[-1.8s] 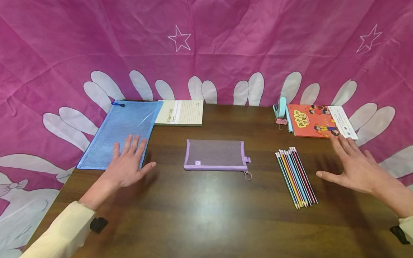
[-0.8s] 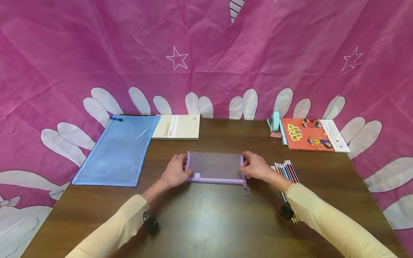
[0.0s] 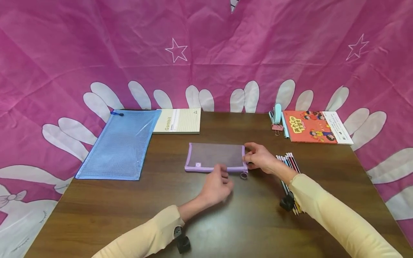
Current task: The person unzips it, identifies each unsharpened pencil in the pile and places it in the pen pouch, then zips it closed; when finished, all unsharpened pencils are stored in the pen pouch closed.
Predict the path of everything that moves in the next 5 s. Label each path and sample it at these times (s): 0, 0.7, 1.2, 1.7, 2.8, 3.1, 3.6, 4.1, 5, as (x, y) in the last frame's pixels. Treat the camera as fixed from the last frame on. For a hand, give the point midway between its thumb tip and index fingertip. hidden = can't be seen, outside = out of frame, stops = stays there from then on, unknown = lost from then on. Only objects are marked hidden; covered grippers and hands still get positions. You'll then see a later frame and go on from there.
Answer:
left hand: (227, 175) (243, 174) (236, 173) (236, 169) (193, 169) (185, 169) (186, 172) (197, 166) (219, 162)

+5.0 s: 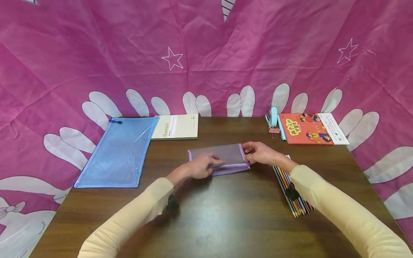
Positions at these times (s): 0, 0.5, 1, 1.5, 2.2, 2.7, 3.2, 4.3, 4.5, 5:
purple mesh pen pouch: (218, 159) (217, 163) (215, 164) stops
yellow unsharpened pencil: hidden (287, 188) (287, 188) (287, 188) (287, 188) (285, 187) (284, 185) (266, 168) (255, 162) (235, 159)
right hand: (242, 152) (270, 163) (280, 173) (281, 174) (279, 175) (278, 172) (276, 173) (268, 153) (260, 150) (242, 149)

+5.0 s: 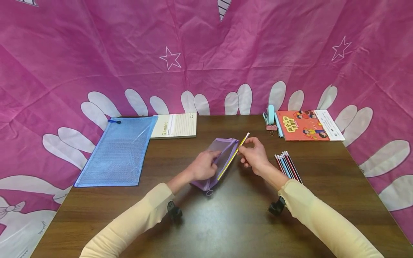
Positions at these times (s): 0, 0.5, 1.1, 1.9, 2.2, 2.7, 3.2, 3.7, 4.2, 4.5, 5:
yellow unsharpened pencil: (234, 156) (227, 158) (222, 158) hidden hidden hidden hidden hidden hidden hidden hidden
left hand: (216, 158) (218, 158) (216, 154) (211, 148) (214, 151) (217, 155) stops
right hand: (240, 146) (231, 152) (229, 150) (268, 148) (276, 159) (283, 167) (288, 169) (288, 170) (288, 169) (287, 168) (286, 166)

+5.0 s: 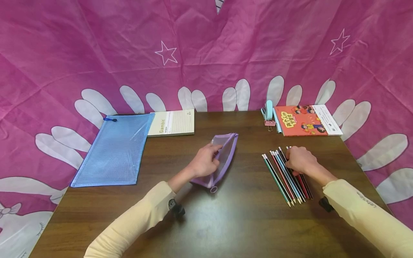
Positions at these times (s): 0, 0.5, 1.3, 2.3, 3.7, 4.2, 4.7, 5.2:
dark striped unsharpened pencil: (296, 174) (291, 171) (270, 159) (230, 149) hidden hidden hidden hidden
right hand: (285, 162) (285, 161) (270, 147) (233, 143) (272, 155) (283, 165) stops

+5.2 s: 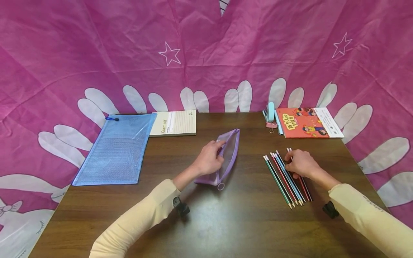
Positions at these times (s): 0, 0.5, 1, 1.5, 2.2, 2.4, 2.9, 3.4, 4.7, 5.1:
dark striped unsharpened pencil: (292, 177) (291, 175) (287, 168) (265, 151) (236, 143) (233, 147) (229, 150) hidden hidden hidden
right hand: (284, 165) (282, 162) (279, 155) (265, 140) (240, 133) (236, 136) (232, 144) (247, 141) (292, 164) (289, 163)

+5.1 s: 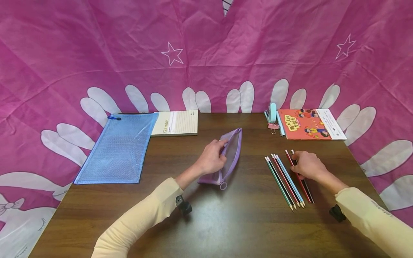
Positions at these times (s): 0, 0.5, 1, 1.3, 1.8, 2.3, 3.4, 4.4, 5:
red striped unsharpened pencil: (298, 176) (296, 174) (289, 165) (278, 157) (253, 148) (241, 147) hidden hidden hidden
right hand: (291, 165) (288, 162) (283, 151) (275, 145) (255, 136) (242, 136) (247, 145) (296, 164) (296, 162)

